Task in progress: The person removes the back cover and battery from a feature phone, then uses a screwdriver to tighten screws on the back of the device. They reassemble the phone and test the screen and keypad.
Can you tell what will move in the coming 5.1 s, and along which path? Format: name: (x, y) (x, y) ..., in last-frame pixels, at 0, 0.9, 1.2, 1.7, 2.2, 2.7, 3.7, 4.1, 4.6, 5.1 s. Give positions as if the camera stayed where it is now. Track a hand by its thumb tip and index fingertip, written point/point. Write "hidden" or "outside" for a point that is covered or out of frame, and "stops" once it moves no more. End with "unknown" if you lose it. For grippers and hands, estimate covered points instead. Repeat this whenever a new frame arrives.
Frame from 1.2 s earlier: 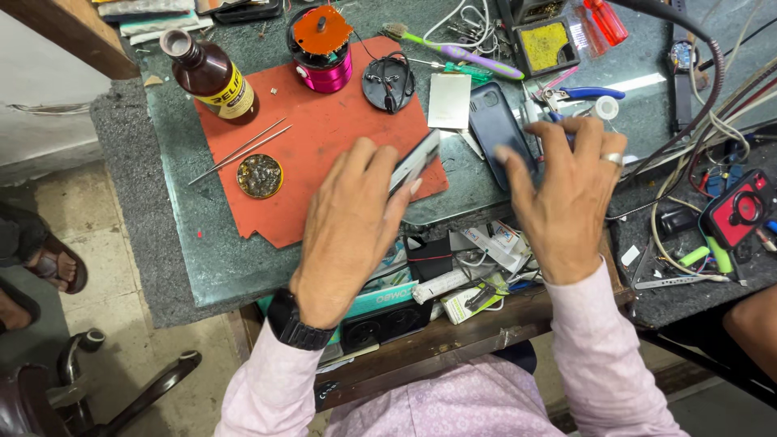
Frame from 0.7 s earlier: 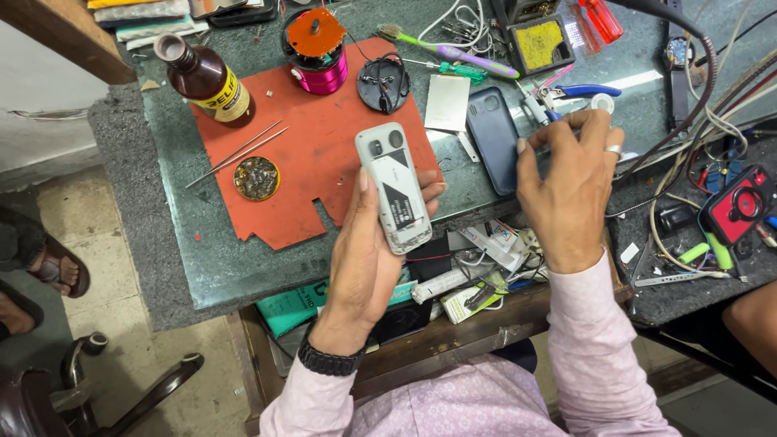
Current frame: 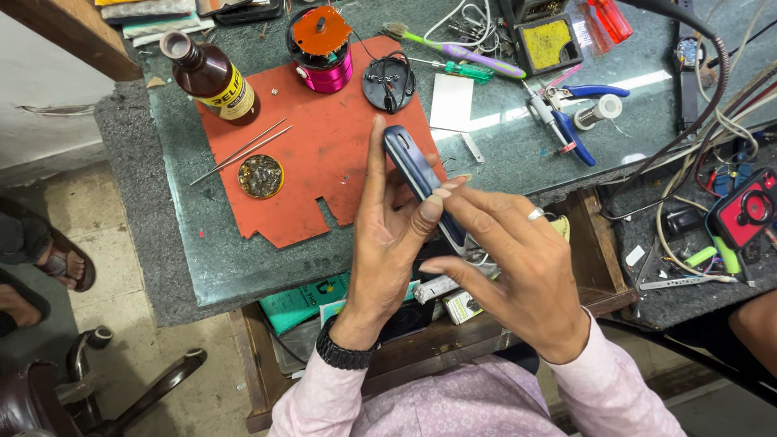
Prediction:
dark blue feature phone: (422, 189) (424, 226) (433, 223) (424, 202) (403, 202) (331, 207) (323, 220) (349, 240) (348, 238) (361, 224)
dark blue phone back cover: (427, 185) (424, 222) hidden hidden hidden hidden hidden hidden hidden hidden
left hand: (443, 207)/(375, 122) (379, 203)/(386, 190) (392, 198)/(396, 175) (434, 210)/(433, 177) (431, 239)/(419, 196) (364, 240)/(347, 197) (322, 259)/(329, 190) (324, 258)/(331, 190) (330, 264)/(334, 189) (356, 259)/(331, 193)
right hand: (436, 259)/(450, 195) (493, 255)/(474, 220) (474, 248)/(467, 215) (457, 250)/(455, 229) (448, 258)/(457, 241) (445, 256)/(437, 240) (411, 272)/(408, 237) (374, 296)/(377, 230) (375, 292)/(376, 225) (384, 280)/(387, 208)

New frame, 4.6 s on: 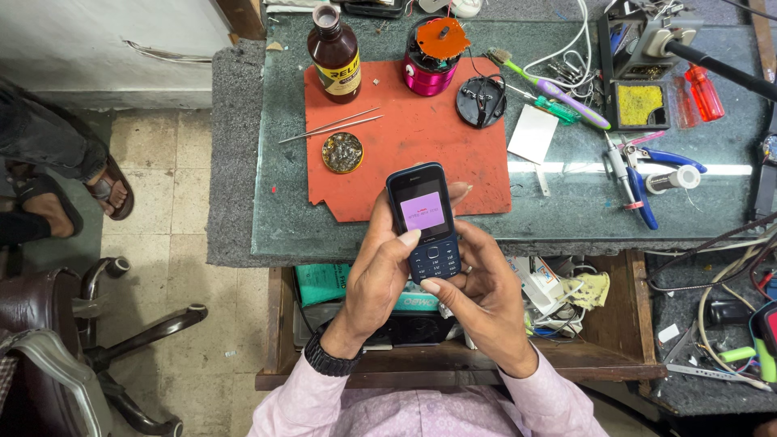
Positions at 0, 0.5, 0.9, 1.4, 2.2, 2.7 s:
dark blue feature phone: (424, 223) (435, 216) (434, 214) (435, 215) (429, 214) (69, 189)
left hand: (411, 238)/(426, 175) (427, 244)/(415, 181) (425, 244)/(400, 177) (427, 244)/(398, 177) (433, 240)/(408, 171) (84, 210)/(32, 160)
right hand: (429, 282)/(446, 222) (440, 274)/(459, 209) (442, 277)/(461, 210) (444, 275)/(462, 209) (444, 276)/(472, 212) (434, 284)/(432, 254)

